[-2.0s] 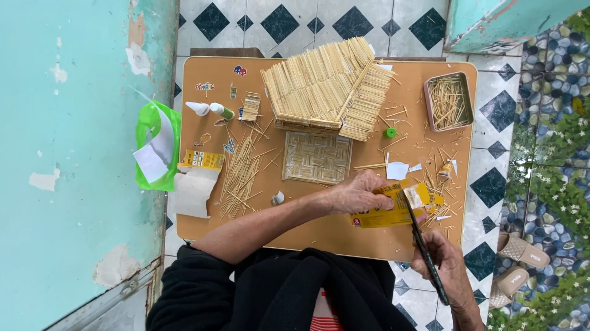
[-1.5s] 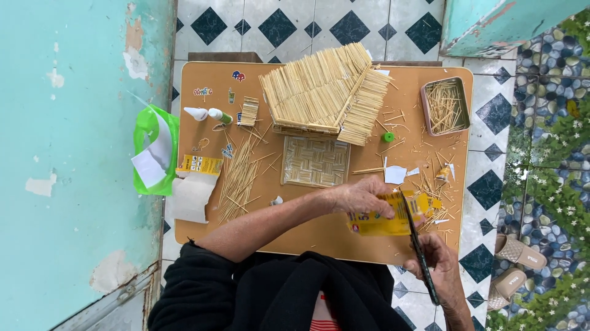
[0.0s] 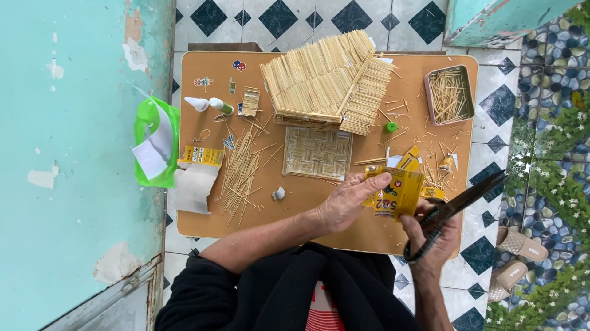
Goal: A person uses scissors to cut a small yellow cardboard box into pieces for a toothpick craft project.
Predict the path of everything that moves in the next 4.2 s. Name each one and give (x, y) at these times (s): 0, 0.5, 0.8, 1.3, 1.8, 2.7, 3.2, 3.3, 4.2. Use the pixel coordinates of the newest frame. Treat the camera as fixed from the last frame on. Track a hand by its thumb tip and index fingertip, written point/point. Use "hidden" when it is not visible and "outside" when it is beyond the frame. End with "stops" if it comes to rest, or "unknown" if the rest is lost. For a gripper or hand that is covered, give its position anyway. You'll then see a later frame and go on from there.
large black scissors: (444, 211) (452, 196) (421, 194) (436, 189) (416, 216) (410, 226) stops
yellow 502 cardboard box panel: (395, 192) (381, 204) (369, 218) (359, 208) (362, 192) (366, 193) (365, 200) stops
left hand: (385, 181)/(398, 185) (370, 208)/(370, 192) (380, 210)/(384, 186) (368, 199)/(370, 192) (359, 185)/(365, 173) (363, 186)/(370, 174) (371, 197)/(373, 187) (371, 195)/(375, 186) (371, 192)/(378, 192)
right hand: (405, 219)/(428, 202) (410, 203)/(435, 194) (387, 211)/(411, 195) (405, 203)/(425, 194) (406, 243)/(408, 216) (402, 256)/(406, 231) (401, 255)/(405, 231) (401, 258)/(405, 234) (401, 257)/(406, 239)

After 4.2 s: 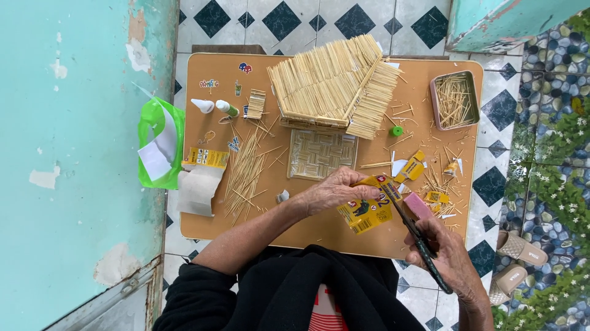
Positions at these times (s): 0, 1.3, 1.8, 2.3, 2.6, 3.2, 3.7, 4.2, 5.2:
large black scissors: (414, 232) (421, 240) (449, 231) (452, 210) (452, 204) (450, 199) (414, 216) (390, 230) (403, 222)
yellow 502 cardboard box panel: (366, 205) (387, 215) (394, 213) (396, 211) (389, 209) (390, 209) (372, 168) (370, 161) (394, 174)
left hand: (375, 194)/(382, 194) (401, 210)/(399, 214) (406, 203)/(408, 205) (392, 214)/(398, 204) (386, 195)/(384, 198) (393, 216)/(387, 207) (374, 178)/(374, 169) (376, 172)/(375, 160) (399, 186)/(397, 177)
right hand: (405, 259)/(410, 241) (406, 258)/(422, 255) (427, 244)/(434, 238) (411, 220)/(429, 211) (407, 214)/(424, 206) (406, 212)/(427, 202) (390, 238)/(403, 206) (374, 248)/(384, 225) (383, 240)/(392, 236)

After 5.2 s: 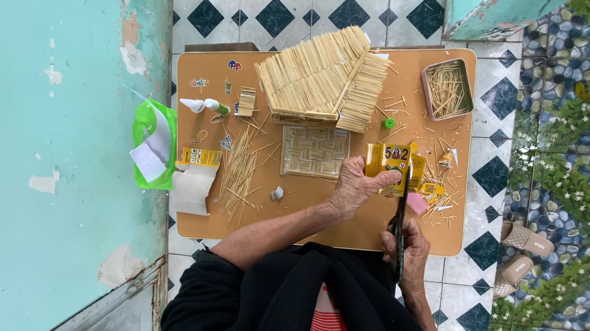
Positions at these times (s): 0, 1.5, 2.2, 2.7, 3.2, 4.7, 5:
large black scissors: (401, 216) (415, 217) (432, 163) (431, 160) (427, 161) (422, 161) (422, 161)
yellow 502 cardboard box panel: (389, 168) (382, 186) (357, 163) (353, 169) (353, 175) (359, 184) (355, 192)
left hand: (394, 179)/(393, 170) (391, 198)/(398, 174) (357, 176)/(358, 156) (349, 182)/(352, 162) (343, 175)/(349, 171) (348, 189)/(362, 185) (361, 194)/(362, 186)
right hand: (381, 235)/(391, 231) (397, 229)/(403, 225) (434, 190)/(453, 170) (433, 184)/(454, 166) (427, 186)/(448, 169) (368, 190)/(372, 186) (364, 184)/(380, 184)

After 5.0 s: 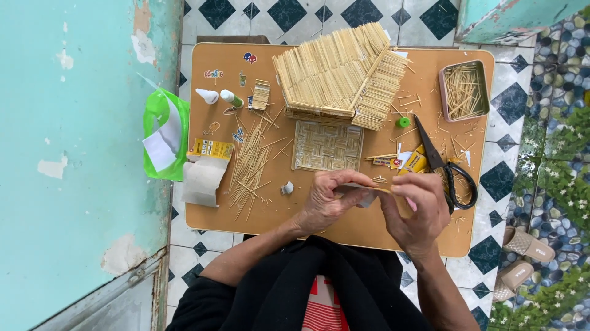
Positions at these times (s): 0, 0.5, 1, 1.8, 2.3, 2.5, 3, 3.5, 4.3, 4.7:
yellow 502 cardboard box panel: (367, 191) (361, 188) (368, 195) (368, 197) (365, 190) (364, 185) (361, 190) (365, 198) (370, 200) (366, 206)
left hand: (373, 193)/(373, 186) (366, 188)/(368, 181) (376, 197)/(380, 190) (378, 198)/(378, 196) (370, 200)/(374, 192) (369, 201)/(374, 190) (376, 190)/(371, 184) (381, 195)/(379, 187) (389, 219)/(382, 192) (374, 208)/(373, 204)
right hand: (377, 184)/(394, 185) (398, 182)/(391, 185) (384, 190)/(385, 192) (383, 197)/(394, 189) (378, 189)/(387, 193) (376, 190)/(383, 191) (384, 190)/(382, 193) (386, 189)/(383, 194) (388, 192)/(393, 189) (374, 203)/(385, 188)

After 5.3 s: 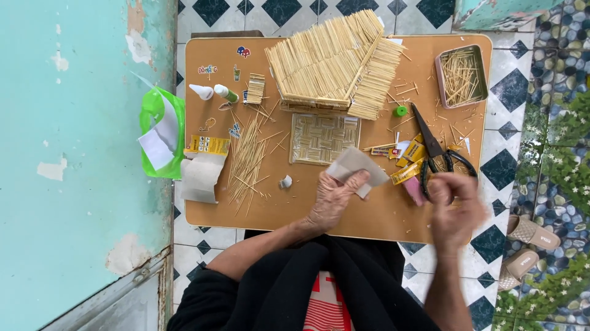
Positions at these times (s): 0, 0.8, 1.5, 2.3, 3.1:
large black scissors: (435, 150) (439, 162) (430, 202) (395, 198) (391, 194)
yellow 502 cardboard box panel: (357, 171) (345, 163) (354, 156) (349, 157) (348, 159)
left hand: (370, 173)/(367, 166) (356, 175)/(356, 169) (373, 178)/(372, 166) (371, 178)/(370, 159) (368, 180)/(367, 165)
right hand: (434, 177)/(439, 175) (442, 202)/(459, 178) (404, 244)/(424, 188) (372, 234)/(401, 185) (370, 230)/(399, 185)

